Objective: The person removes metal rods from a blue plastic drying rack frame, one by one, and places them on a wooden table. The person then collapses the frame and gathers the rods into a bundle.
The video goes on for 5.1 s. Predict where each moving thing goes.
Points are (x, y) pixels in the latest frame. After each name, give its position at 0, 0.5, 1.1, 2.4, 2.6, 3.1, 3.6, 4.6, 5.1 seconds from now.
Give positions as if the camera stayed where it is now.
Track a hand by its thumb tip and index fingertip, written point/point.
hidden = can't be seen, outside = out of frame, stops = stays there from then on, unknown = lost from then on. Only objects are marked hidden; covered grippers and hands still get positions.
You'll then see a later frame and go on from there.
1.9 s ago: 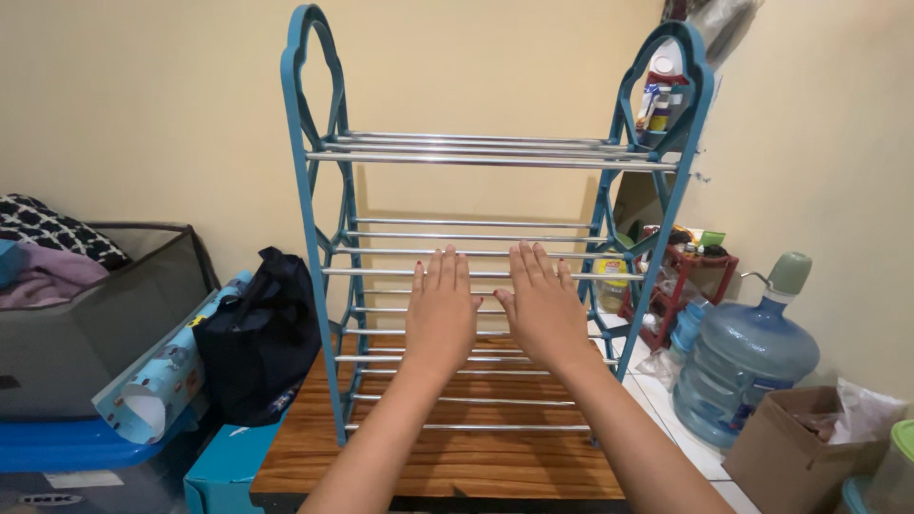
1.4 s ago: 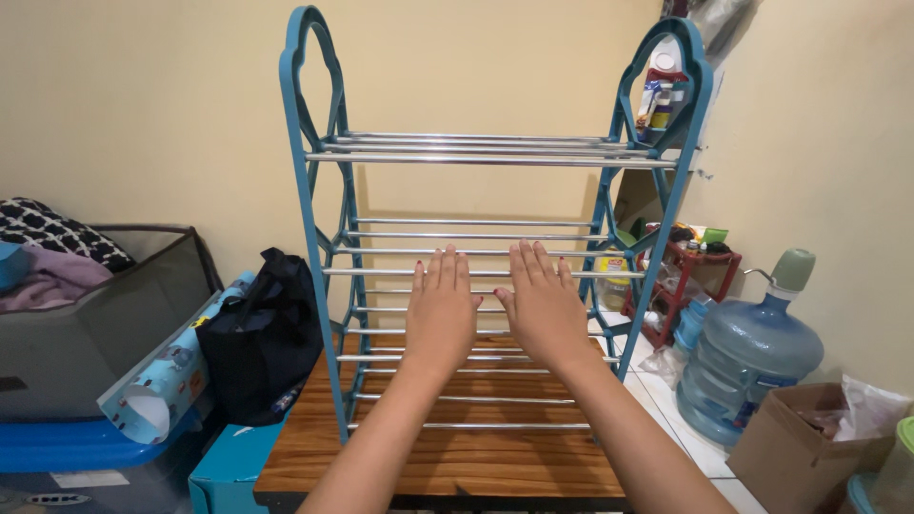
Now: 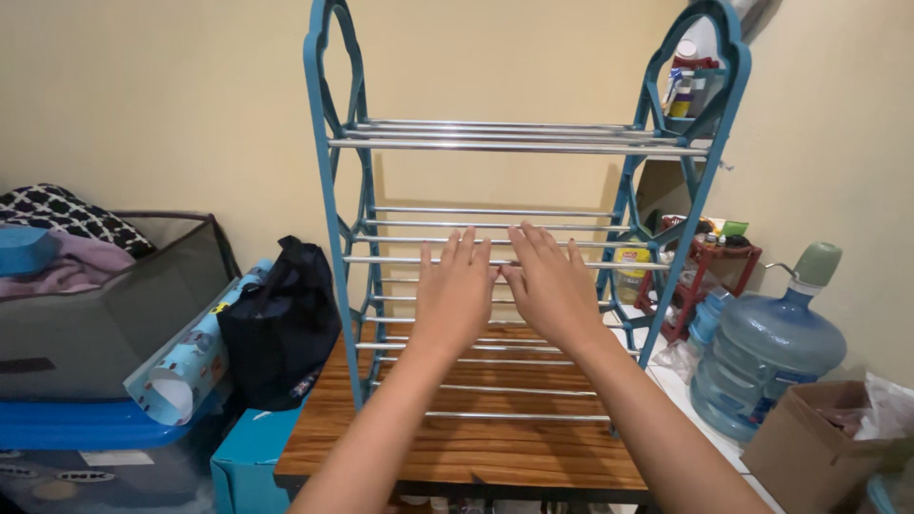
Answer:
silver metal rod: (517, 147) (517, 147) (520, 140) (501, 156) (503, 158) (496, 168) (519, 162) (497, 153) (486, 201)
left hand: (493, 272)/(484, 240) (371, 176)/(361, 133) (325, 158)/(324, 82) (320, 163)/(293, 110) (323, 170)/(304, 133) (329, 175)/(301, 132) (513, 185)/(520, 141) (687, 156)/(693, 159) (658, 171)/(656, 175)
right hand: (507, 268)/(514, 229) (409, 167)/(402, 149) (367, 142)/(367, 140) (456, 165)/(475, 161) (447, 166)/(470, 167) (452, 181)/(460, 174) (545, 169)/(542, 145) (715, 126)/(714, 130) (720, 130)/(721, 131)

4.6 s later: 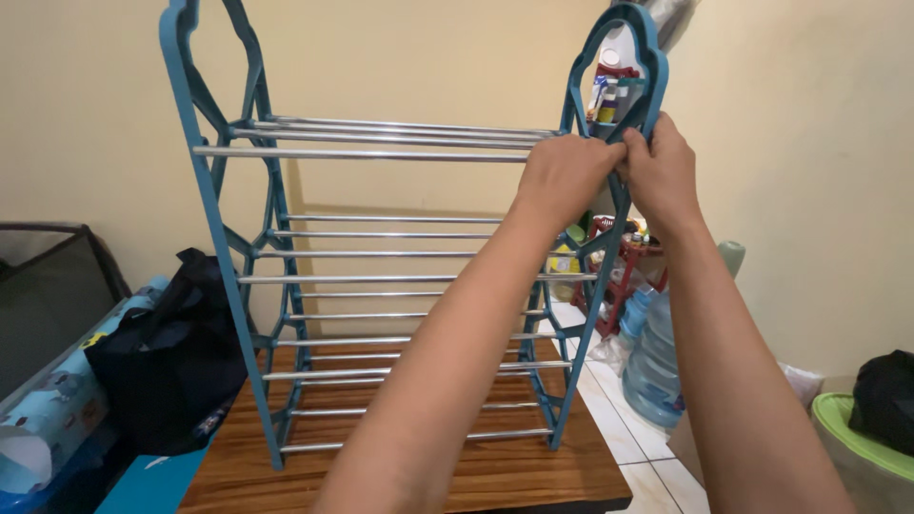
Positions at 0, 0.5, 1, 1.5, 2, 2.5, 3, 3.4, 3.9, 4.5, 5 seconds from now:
silver metal rod: (407, 156) (397, 209) (579, 102) (433, 390) (428, 474) (431, 470) (366, 483) stops
silver metal rod: (417, 278) (417, 278) (417, 278) (417, 278) (417, 278) (417, 278) (417, 278) (417, 286) (423, 286) (412, 312) (417, 294)
left hand: (602, 160)/(608, 164) (576, 176)/(574, 180) (591, 97)/(592, 105) (322, 327)/(343, 325) (294, 454)/(247, 434) (300, 427)/(226, 413) (207, 275)/(171, 253) (209, 275)/(202, 254) (212, 279)/(209, 261) (215, 274)/(211, 261) (232, 286)/(232, 307)
right hand: (628, 130)/(627, 135) (633, 134)/(633, 135) (590, 213)/(591, 188) (462, 396)/(458, 386) (422, 474)/(427, 470) (424, 484)/(422, 468) (315, 317)/(313, 293) (218, 294)/(221, 274) (226, 293)/(230, 285) (227, 352)/(229, 328) (290, 311)/(290, 294)

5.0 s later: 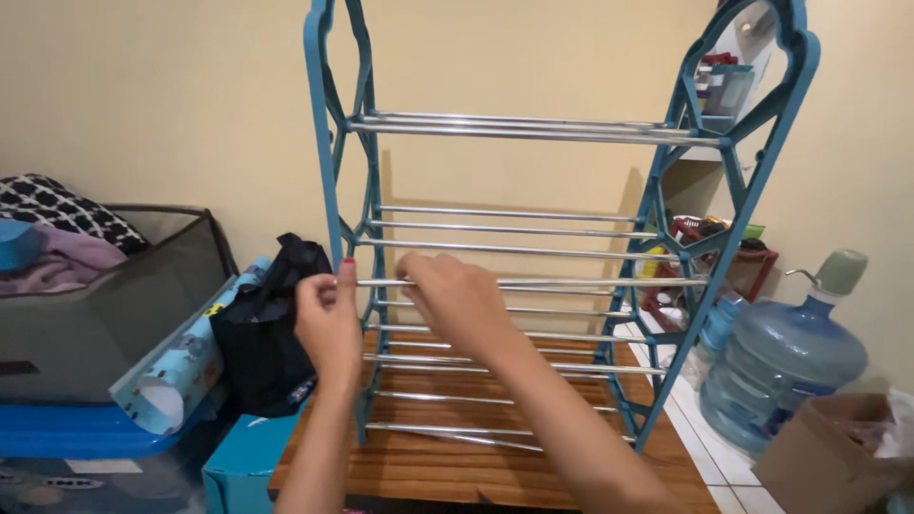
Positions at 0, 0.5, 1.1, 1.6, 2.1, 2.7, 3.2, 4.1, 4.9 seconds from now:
silver metal rod: (497, 443) (497, 443) (497, 443) (497, 443) (497, 443) (497, 443) (497, 443) (497, 443) (509, 485)
silver metal rod: (521, 283) (513, 279) (504, 281) (480, 332) (498, 446) stops
left hand: (351, 265)/(347, 285) (353, 259)/(366, 274) (323, 263)/(338, 264) (296, 319)/(309, 315) (366, 418)/(357, 434) (366, 370)/(333, 346) (355, 360)/(344, 333) (379, 394)/(340, 378) (476, 483)/(480, 447)
right hand: (404, 290)/(404, 275) (687, 257)/(723, 253) (697, 253)/(704, 248) (735, 288)/(742, 273) (500, 461)/(505, 452) (493, 458)/(493, 442) (361, 364)/(359, 343) (411, 387)/(406, 358) (507, 473)/(508, 453)

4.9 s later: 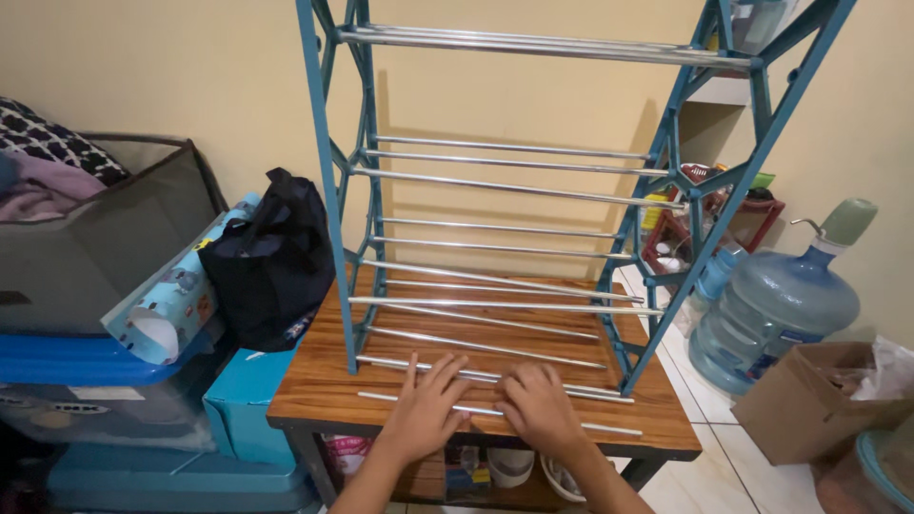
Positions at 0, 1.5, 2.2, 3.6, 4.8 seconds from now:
silver metal rod: (500, 414) (495, 378) stops
silver metal rod: (504, 306) (502, 308) (495, 297) (482, 396) (498, 372)
left hand: (469, 414)/(473, 382) (645, 322)/(648, 312) (632, 311)/(632, 312) (590, 411)/(596, 380) (357, 349)/(344, 336)
right hand: (499, 405)/(501, 388) (663, 300)/(673, 294) (661, 298)/(672, 288) (527, 403)/(527, 390) (438, 370)/(448, 367)

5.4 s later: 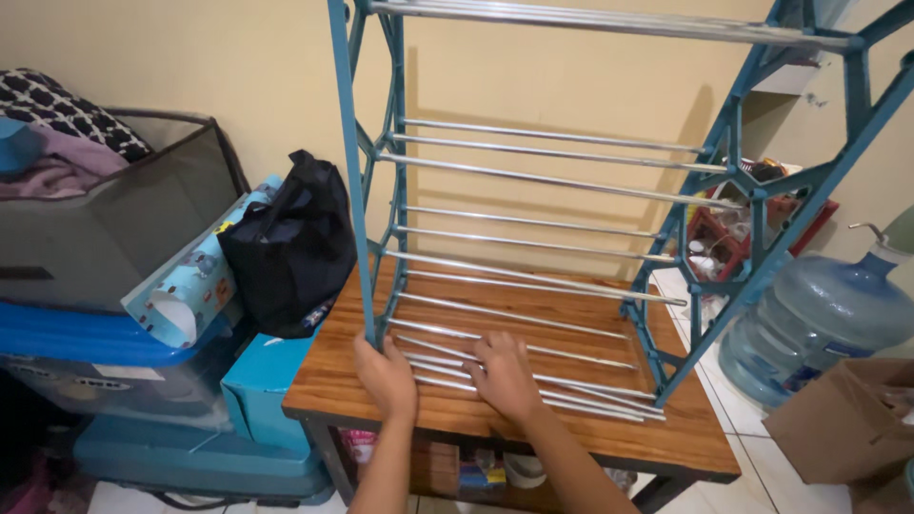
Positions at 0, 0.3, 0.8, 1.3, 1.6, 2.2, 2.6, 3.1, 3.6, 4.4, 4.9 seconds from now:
silver metal rod: (513, 344) (518, 347) (517, 344) (521, 344) (526, 349) (517, 336) (530, 322) stops
silver metal rod: (513, 316) (513, 316) (513, 316) (513, 316) (513, 316) (513, 316) (524, 316) (522, 315) (522, 316) (533, 302) (529, 301)
left hand: (388, 337)/(370, 329) (392, 331)/(378, 330) (390, 331)/(381, 330) (389, 330)/(383, 329) (391, 331)/(385, 331) (425, 325)/(422, 311) (407, 289)/(399, 282) (403, 297)/(406, 298) (399, 292)/(401, 294) (401, 277)/(397, 274) (406, 280)/(404, 279)
right hand: (470, 363)/(468, 352) (454, 344)/(460, 332) (454, 337)/(461, 338) (453, 337)/(464, 333) (457, 338)/(459, 337) (468, 344)/(470, 331) (458, 307)/(465, 294) (461, 308)/(466, 307) (456, 306)/(454, 303) (486, 323)/(481, 309) (468, 281)/(468, 274)

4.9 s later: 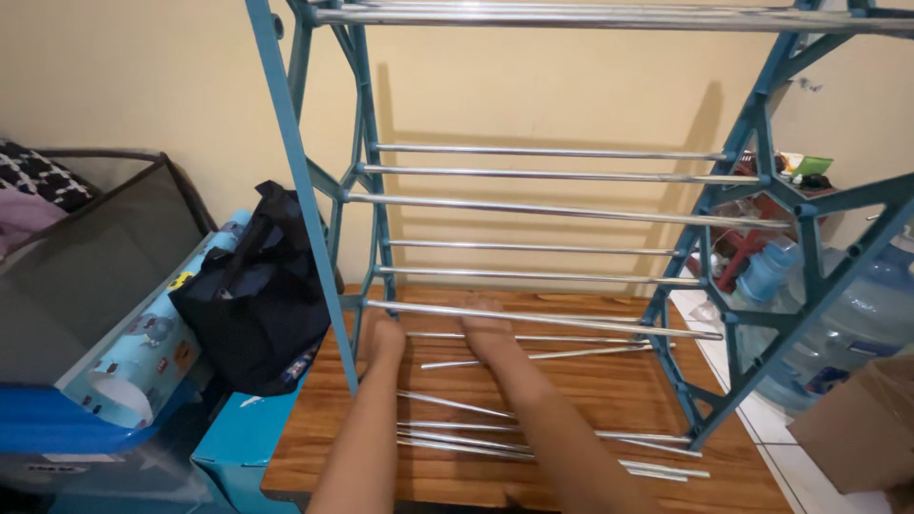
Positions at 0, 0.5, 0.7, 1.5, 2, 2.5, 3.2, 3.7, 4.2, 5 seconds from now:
blue plastic rack frame with metal rods: (560, 208) (556, 212) (553, 214) (541, 209) (539, 215) (566, 220) stops
silver metal rod: (543, 453) (543, 453) (543, 453) (543, 453) (543, 453) (543, 453) (543, 453) (542, 478) (552, 452) (586, 451)
silver metal rod: (521, 457) (521, 457) (521, 457) (521, 457) (521, 457) (521, 457) (508, 482) (535, 465) (532, 453) (550, 436)
silver metal rod: (537, 431) (537, 431) (537, 431) (537, 431) (537, 431) (537, 431) (537, 431) (547, 446) (554, 443) (587, 442)
silver metal rod: (547, 424) (547, 424) (547, 424) (547, 424) (547, 424) (547, 424) (547, 424) (555, 438) (559, 442) (589, 438)
silver metal rod: (520, 317) (519, 326) (521, 331) (515, 325) (509, 327) (511, 334) (516, 340) (525, 345) stops
left hand: (389, 320)/(386, 318) (382, 317)/(382, 319) (381, 321)/(372, 315) (583, 315)/(584, 313) (564, 331)/(567, 332) (563, 347)/(566, 341) (571, 361)/(568, 334) (568, 377)/(559, 359) (552, 463)/(537, 413) (532, 431)/(546, 425)
right hand: (459, 317)/(458, 308) (468, 328)/(466, 327) (468, 332)/(461, 327) (661, 318)/(671, 300) (671, 326)/(670, 303) (651, 337)/(682, 325) outside/(535, 474) (571, 489)/(544, 428) (571, 455)/(558, 423) (601, 449)/(585, 419)

